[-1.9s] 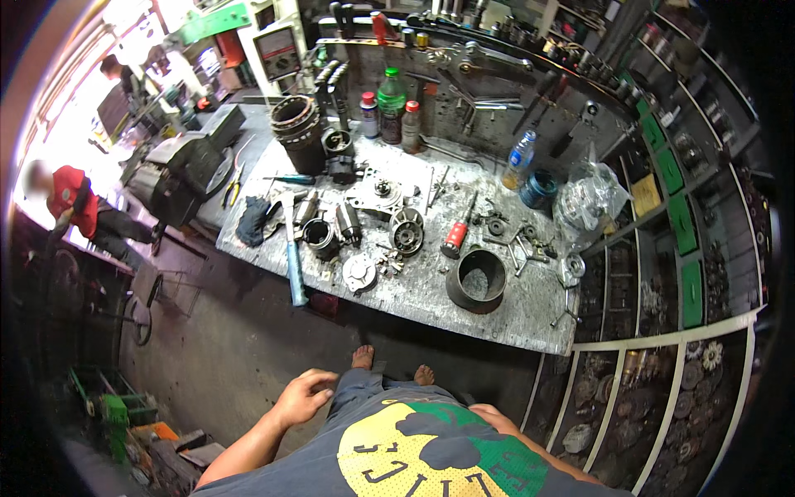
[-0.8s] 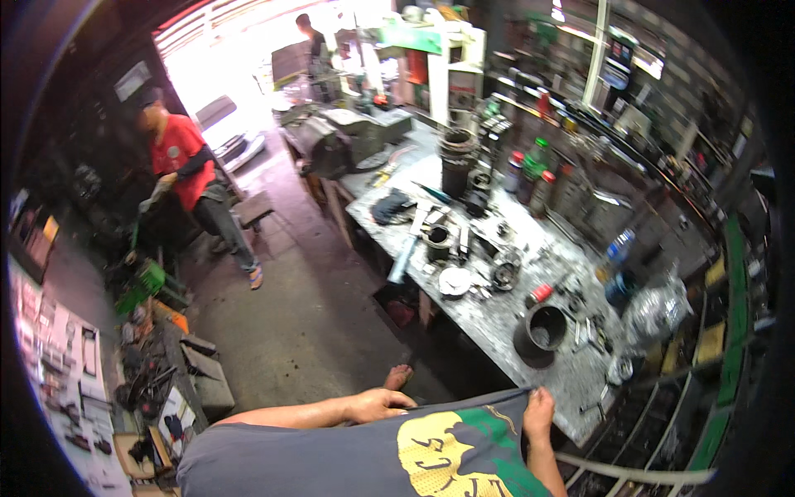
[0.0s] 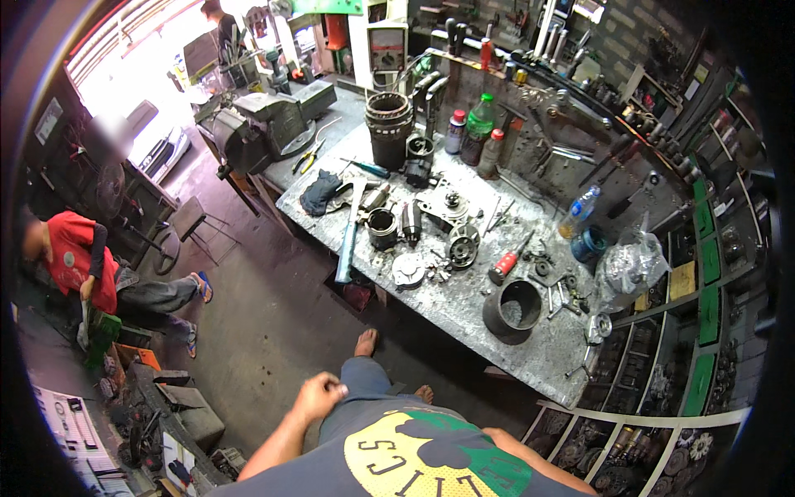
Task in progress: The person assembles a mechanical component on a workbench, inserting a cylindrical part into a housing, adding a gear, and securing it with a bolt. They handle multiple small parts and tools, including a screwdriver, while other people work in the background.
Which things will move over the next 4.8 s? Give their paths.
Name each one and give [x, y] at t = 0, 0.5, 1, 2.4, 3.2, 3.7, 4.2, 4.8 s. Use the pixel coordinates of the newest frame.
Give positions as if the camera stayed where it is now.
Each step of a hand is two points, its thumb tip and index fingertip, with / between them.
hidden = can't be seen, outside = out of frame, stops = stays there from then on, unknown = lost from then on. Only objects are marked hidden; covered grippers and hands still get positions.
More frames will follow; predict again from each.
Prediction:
dark blue and pink rag: [320, 193] [328, 184] [293, 169] [470, 245] [467, 233] [470, 234] [475, 241] [431, 202]
round ribbed metal housing: [462, 246] [462, 246] [462, 246] [483, 242] [481, 234] [446, 226] [438, 229] [418, 204]
left hand: [345, 390]/[336, 384] [328, 193]/[323, 182] [270, 172]/[290, 160] [475, 243]/[474, 226] [472, 222]/[474, 216] [437, 210]/[467, 213] [417, 228]/[445, 213] [405, 190]/[449, 191]
right hand: [471, 443]/[473, 439] [400, 298]/[421, 266] [453, 269]/[482, 259] [475, 273]/[483, 210] [466, 254]/[473, 229] [463, 252]/[475, 229] [492, 247]/[486, 231] [437, 229]/[438, 212]

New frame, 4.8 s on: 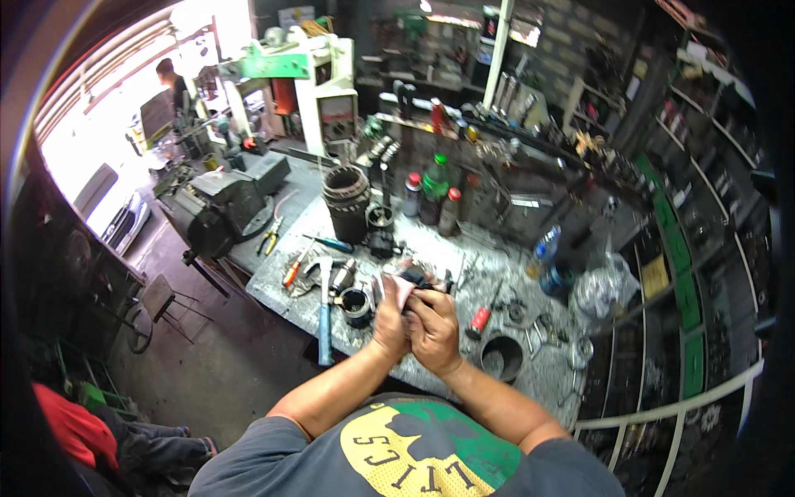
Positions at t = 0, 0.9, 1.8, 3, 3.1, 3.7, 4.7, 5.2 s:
dark blue and pink rag: [402, 287] [454, 274] [432, 347] [445, 337] [424, 321] [412, 326] [423, 324] [419, 345]
round ribbed metal housing: [389, 286] [417, 335] [419, 305] [426, 312] [415, 316] [398, 331] [402, 335] [410, 333]
left hand: [376, 278]/[418, 270] [399, 294]/[441, 300] [384, 281]/[430, 285] [421, 292]/[448, 306] [401, 291]/[435, 299] [390, 300]/[422, 308] [389, 296]/[421, 305] [416, 306]/[428, 304]
right hand: [413, 310]/[411, 295] [463, 263]/[441, 268] [439, 307]/[429, 308] [457, 336]/[463, 321] [435, 331]/[440, 307] [410, 353]/[411, 327] [422, 353]/[419, 316] [429, 353]/[417, 332]

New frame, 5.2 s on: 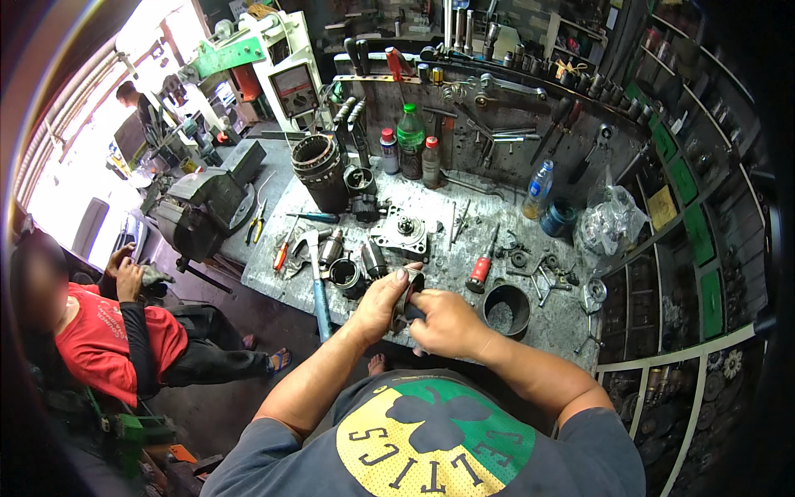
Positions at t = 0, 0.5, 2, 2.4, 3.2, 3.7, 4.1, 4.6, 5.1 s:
dark blue and pink rag: [412, 309] [424, 293] [442, 248] [452, 265] [416, 285] [467, 251] [482, 256] [511, 285] [411, 307]
round ribbed metal housing: [406, 296] [383, 280] [403, 294] [412, 299] [423, 267] [412, 284] [428, 287] [451, 331] [421, 322]
left hand: [402, 268]/[419, 263] [350, 252]/[391, 254] [370, 258]/[417, 266] [383, 264]/[425, 265] [387, 264]/[426, 256] [382, 261]/[413, 258] [421, 282]/[424, 270] [439, 342]/[456, 326] [423, 317]/[408, 280]
right hand: [423, 317]/[408, 296] [440, 311]/[423, 297] [448, 273]/[439, 262] [469, 246]/[456, 248] [407, 318]/[408, 285] [480, 266]/[452, 252] [504, 237]/[486, 236] [528, 279]/[522, 266] [410, 309]/[381, 304]

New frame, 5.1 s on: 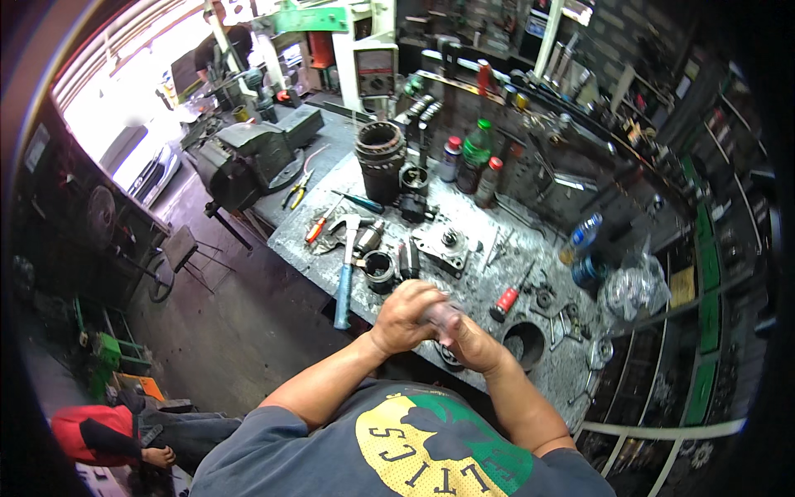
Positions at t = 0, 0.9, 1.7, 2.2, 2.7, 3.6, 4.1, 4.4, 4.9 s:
dark blue and pink rag: [441, 319] [263, 324] [486, 309] [456, 302] [440, 279] [442, 341] [441, 303] [526, 285] [447, 319]
armature with copper commutator: [370, 236] [360, 215] [485, 336] [466, 329] [447, 302] [441, 295] [435, 284] [429, 293] [444, 284]
left hand: [448, 332]/[445, 293] [239, 319]/[257, 294] [505, 318]/[502, 273] [464, 280]/[466, 278] [435, 270]/[457, 263] [455, 298]/[459, 271] [439, 267]/[436, 257] [414, 250]/[425, 250] [422, 271]/[460, 273]
right hand: [443, 323]/[412, 308] [376, 229]/[375, 213] [504, 306]/[478, 298] [484, 297]/[469, 293] [450, 283]/[464, 256] [425, 336]/[421, 331] [435, 313]/[444, 300] [563, 281]/[529, 253] [448, 310]/[465, 265]

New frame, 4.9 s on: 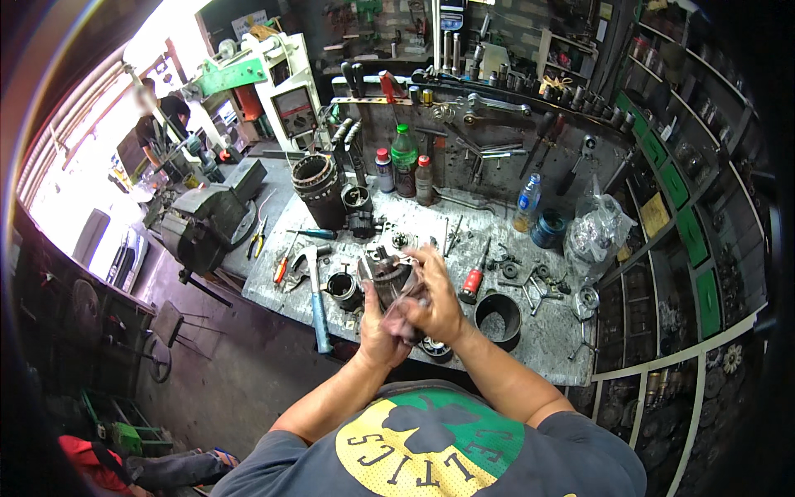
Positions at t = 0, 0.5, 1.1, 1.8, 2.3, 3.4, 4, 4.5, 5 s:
dark blue and pink rag: [405, 311] [394, 274] [391, 297] [405, 302] [373, 307] [277, 324] [351, 290] [441, 285] [407, 267]
armature with copper commutator: [395, 281] [403, 292] [405, 305] [417, 316] [407, 320] hidden hidden hidden [447, 292]
dark cylindrical armature: [366, 270] [366, 270] [366, 270] [366, 270] [366, 270] [365, 268] [341, 283] [415, 310] [391, 300]
left hand: [372, 275]/[409, 268] [384, 274]/[399, 275] [386, 279]/[397, 274] [404, 284]/[398, 291] [363, 276]/[369, 290] [249, 314]/[261, 294] [347, 293]/[338, 256] [415, 275]/[413, 265] [391, 274]/[402, 260]
right hand: [400, 301]/[409, 257] [400, 291]/[391, 276] [394, 287]/[402, 269] [413, 340]/[418, 325] [412, 346]/[414, 328] [370, 293]/[385, 285] [386, 313]/[380, 316] [439, 263]/[408, 261] [403, 261]/[402, 262]

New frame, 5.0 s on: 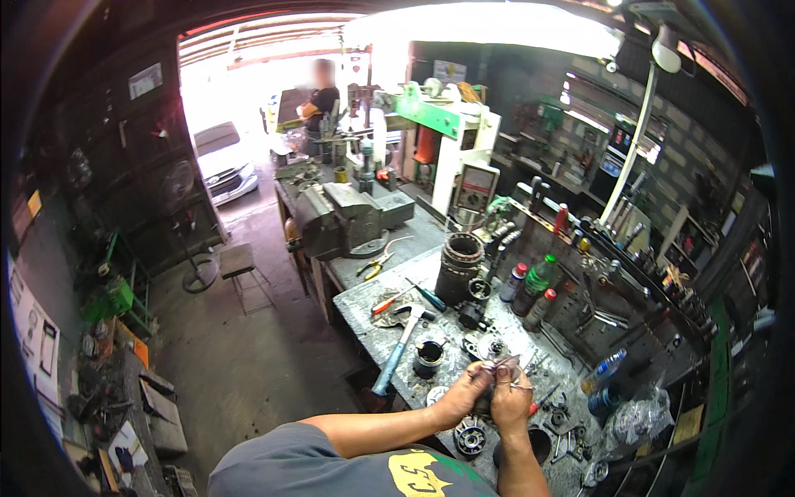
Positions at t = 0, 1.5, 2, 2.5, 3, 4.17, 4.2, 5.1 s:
dark blue and pink rag: [499, 373] [480, 373] [470, 381] [479, 374] [520, 373] [550, 411] [547, 412] [401, 368]
dark cylindrical armature: [486, 391] [462, 395] [460, 386] [474, 390] [477, 389] [427, 325] [423, 320] [431, 317]
left hand: [487, 371]/[497, 364] [448, 346]/[474, 361] [460, 344]/[474, 357] [475, 358]/[495, 355] [468, 350]/[491, 373] [433, 310]/[439, 318] [431, 305]/[435, 308] [422, 354]/[429, 345]
right hand: [501, 366]/[497, 366] [473, 389]/[480, 365] [459, 402]/[476, 372] [474, 381]/[505, 356] [521, 383]/[523, 363] [546, 415]/[537, 416] [543, 417]/[534, 419] [408, 349]/[401, 357]

